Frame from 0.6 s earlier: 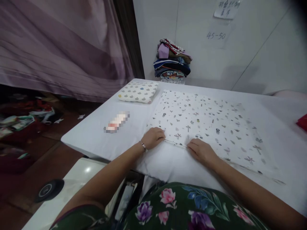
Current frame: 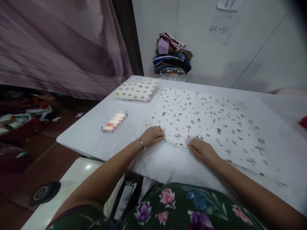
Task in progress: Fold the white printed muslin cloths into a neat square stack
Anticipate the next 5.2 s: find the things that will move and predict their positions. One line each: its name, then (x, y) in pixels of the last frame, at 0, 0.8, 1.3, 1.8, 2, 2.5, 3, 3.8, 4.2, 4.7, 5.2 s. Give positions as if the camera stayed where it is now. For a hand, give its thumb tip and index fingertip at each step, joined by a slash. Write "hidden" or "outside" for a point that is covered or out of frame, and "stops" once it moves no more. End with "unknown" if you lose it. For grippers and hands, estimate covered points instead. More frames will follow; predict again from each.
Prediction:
left hand: (164, 138)/(164, 139) (164, 142)/(164, 139) (163, 133)/(164, 132) (162, 137)/(162, 138) (162, 140)/(163, 138) (161, 136)/(162, 136) (160, 136)/(162, 135) (152, 133)/(154, 134) (146, 135)/(151, 134) (141, 134)/(148, 130) (141, 131)/(144, 125)
right hand: (191, 146)/(189, 149) (190, 149)/(188, 149) (194, 143)/(190, 141) (191, 147)/(187, 146) (190, 148)/(186, 147) (193, 147)/(186, 144) (195, 147)/(186, 143) (191, 151)/(182, 147) (187, 148)/(178, 144) (175, 144)/(168, 142) (158, 137)/(151, 131)

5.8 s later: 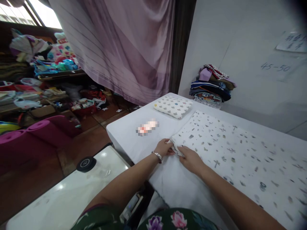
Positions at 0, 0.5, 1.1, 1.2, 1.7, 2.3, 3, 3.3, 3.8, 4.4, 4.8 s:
white muslin cloth with plant print: (246, 166) (245, 165) (243, 161) (243, 161) (236, 155) (231, 150) (229, 152) (229, 151) (229, 150) (228, 152) (229, 161)
left hand: (175, 143)/(172, 141) (169, 146)/(166, 138) (168, 144)/(169, 141) (170, 146)/(171, 144) (173, 150)/(175, 149) (168, 147)/(168, 148) (181, 131)/(179, 131) (179, 130)/(178, 131) (183, 130)/(182, 131) (180, 128)/(180, 131) (182, 130)/(180, 132)
right hand: (182, 157)/(176, 151) (174, 149)/(170, 145) (179, 142)/(176, 137) (178, 144)/(176, 136) (185, 129)/(180, 129) (188, 132)/(185, 133) (188, 132)/(185, 132) (190, 132)/(186, 132) (188, 130)/(184, 130) (197, 131)/(196, 126) (260, 159)/(263, 156)

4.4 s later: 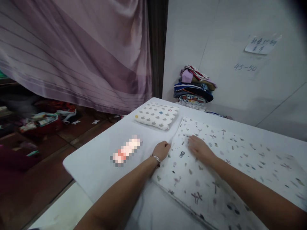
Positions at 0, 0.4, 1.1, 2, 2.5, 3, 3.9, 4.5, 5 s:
white muslin cloth with plant print: (228, 172) (227, 177) (223, 173) (224, 171) (223, 171) (221, 170) (223, 171) (220, 170) (218, 171)
left hand: (170, 145)/(170, 149) (172, 147)/(170, 149) (171, 147)/(170, 149) (179, 134)/(176, 135) (187, 126)/(184, 126) unknown
right hand: (190, 146)/(187, 140) (255, 166)/(255, 160) (239, 144)/(241, 139) (231, 137)/(232, 135) (212, 135)/(213, 130) (208, 133)/(209, 129) (207, 133)/(208, 128) (206, 130)/(207, 126) (197, 127)/(199, 123)

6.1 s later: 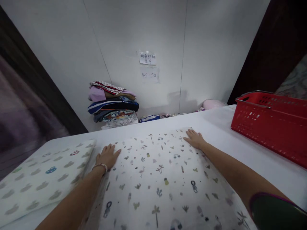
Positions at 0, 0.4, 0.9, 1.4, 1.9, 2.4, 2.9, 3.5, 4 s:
white muslin cloth with plant print: (163, 178) (160, 187) (160, 187) (159, 195) (162, 196) (162, 192) (166, 193) (169, 196) (169, 196)
left hand: (119, 149)/(115, 144) (122, 168)/(119, 157) (122, 201)/(120, 183) outside/(226, 213) outside/(279, 229) (279, 228)/(283, 226) outside outside outside
right hand: (184, 138)/(186, 132) (209, 155)/(208, 144) (251, 179)/(242, 175) (281, 228)/outside outside (278, 225)/outside (295, 226)/(291, 228) outside/(294, 220) outside/(293, 218)

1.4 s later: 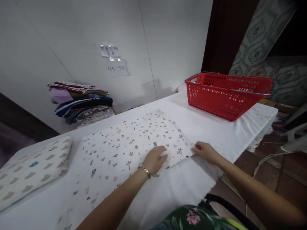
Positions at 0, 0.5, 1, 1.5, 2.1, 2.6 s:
left hand: (166, 155)/(167, 150) (191, 154)/(191, 148) (187, 147)/(189, 145) (194, 147)/(193, 148) (194, 147)/(197, 149) (192, 150)/(194, 150)
right hand: (192, 148)/(196, 150) (192, 144)/(194, 149) (194, 148)/(197, 150) (195, 144)/(197, 146) (197, 146)/(196, 142) (197, 146)/(196, 141)

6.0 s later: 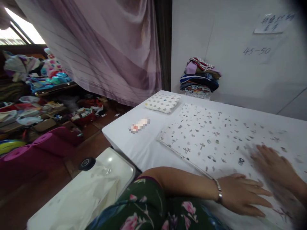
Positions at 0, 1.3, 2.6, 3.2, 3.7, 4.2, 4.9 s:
white muslin cloth with plant print: (228, 148) (223, 145) stops
left hand: (264, 217)/(271, 206) (160, 138)/(159, 134) (159, 137)/(159, 133) (158, 138)/(159, 132) (158, 135)/(158, 132) (155, 134)/(155, 129) (159, 132)/(156, 135)
right hand: (255, 158)/(249, 151) (165, 138)/(164, 139) (162, 137)/(161, 139) (159, 137)/(161, 138) (164, 136)/(163, 137) (165, 131)/(165, 130) (167, 129)/(166, 128)

